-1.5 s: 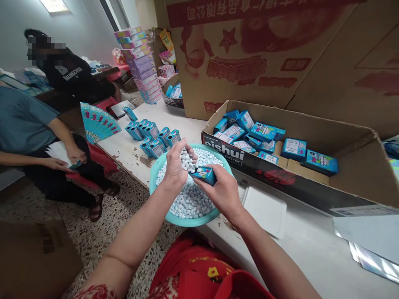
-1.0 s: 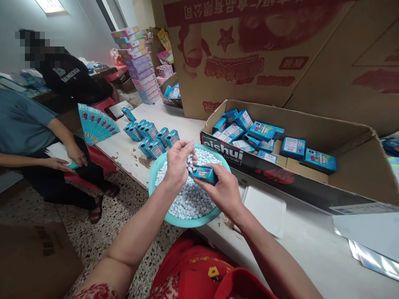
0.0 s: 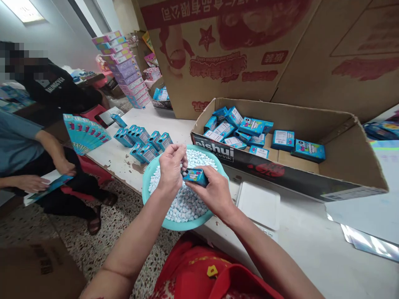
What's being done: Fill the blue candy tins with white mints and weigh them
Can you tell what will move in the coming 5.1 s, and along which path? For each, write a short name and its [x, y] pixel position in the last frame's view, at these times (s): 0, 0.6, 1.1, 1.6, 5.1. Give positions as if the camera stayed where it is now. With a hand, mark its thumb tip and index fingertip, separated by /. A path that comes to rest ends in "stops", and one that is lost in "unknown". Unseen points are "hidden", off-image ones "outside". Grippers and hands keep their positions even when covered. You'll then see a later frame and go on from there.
blue candy tin: [195, 177] [264, 191] [268, 194] stops
left hand: [190, 143]/[184, 149] [193, 160]/[191, 157] [231, 144]/[229, 133] [219, 141]/[216, 134] unknown
right hand: [188, 181]/[191, 172] [258, 193]/[267, 183] [272, 199]/[292, 186] [308, 202]/[318, 196] [239, 211]/[241, 189]

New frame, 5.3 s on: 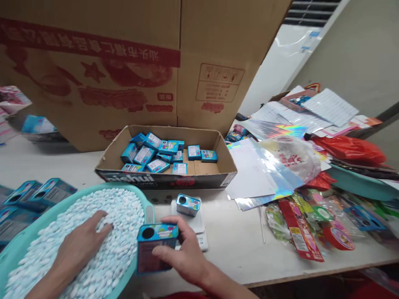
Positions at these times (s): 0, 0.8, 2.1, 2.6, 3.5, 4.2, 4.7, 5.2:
blue candy tin: [156, 247] [219, 222] [103, 228] [101, 230] [106, 223] [115, 223] [125, 221] [115, 225]
handful of white mints: hidden [81, 230] [74, 231] [69, 233] [70, 230] hidden hidden hidden
right hand: [155, 252]/[163, 221] [221, 220]/[227, 207] [97, 241]/[95, 222] [93, 244]/[90, 224] [95, 240]/[95, 220] [108, 235]/[114, 213] [112, 229]/[123, 206] [105, 236]/[113, 215]

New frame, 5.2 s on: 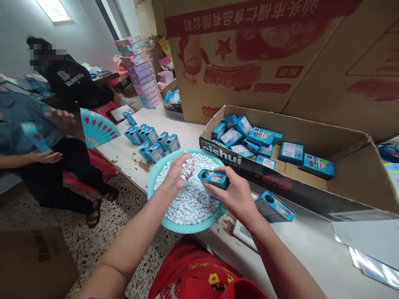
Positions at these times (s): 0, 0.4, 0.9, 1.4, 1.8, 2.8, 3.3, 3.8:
blue candy tin: [213, 180] [201, 176] [201, 175] [202, 172] [203, 170] [202, 172] [212, 176] [221, 183]
left hand: [193, 153]/[189, 158] [191, 142]/[186, 146] [197, 143]/[190, 144] [198, 141]/[192, 146] [199, 137]/[192, 148] [202, 138]/[195, 147] [185, 132]/[186, 139] [205, 183]/[204, 180]
right hand: [207, 183]/[212, 172] [195, 183]/[199, 170] [196, 181]/[200, 169] [196, 177]/[201, 166] [198, 176]/[201, 165] [196, 177]/[198, 165] [206, 182]/[212, 170] [216, 188]/[222, 174]

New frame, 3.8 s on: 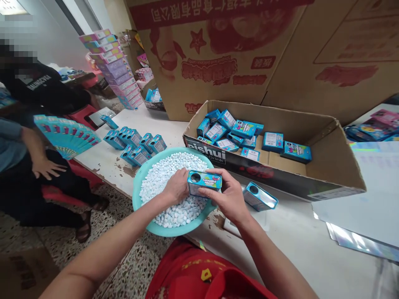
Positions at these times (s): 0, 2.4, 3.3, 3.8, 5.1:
blue candy tin: [204, 183] [259, 196] [191, 178] [192, 176] [200, 176]
left hand: [192, 184]/[191, 180] [163, 152]/[168, 158] [173, 139]/[172, 153] [180, 140]/[173, 148] [187, 166]/[185, 171]
right hand: [200, 189]/[205, 173] [256, 197]/[271, 189] [185, 183]/[190, 175] [187, 181]/[191, 173] [195, 181]/[202, 172]

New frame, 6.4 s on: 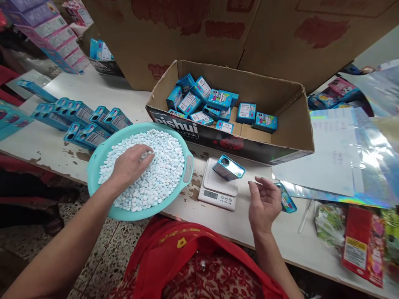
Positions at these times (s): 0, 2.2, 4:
blue candy tin: [228, 169] [243, 176] [229, 169]
left hand: [152, 154]/[152, 153] [110, 151]/[117, 144] [127, 156]/[133, 152]
right hand: [252, 184]/[262, 179] [236, 177]/[246, 174] [253, 213]/[256, 208]

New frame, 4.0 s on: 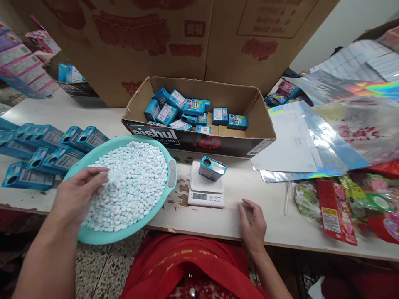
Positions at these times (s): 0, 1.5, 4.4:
left hand: [105, 172]/[112, 167] [194, 162]/[194, 162] [51, 200]/[0, 187]
right hand: [242, 206]/[244, 201] [245, 207]/[244, 203] [195, 101]/[199, 89]

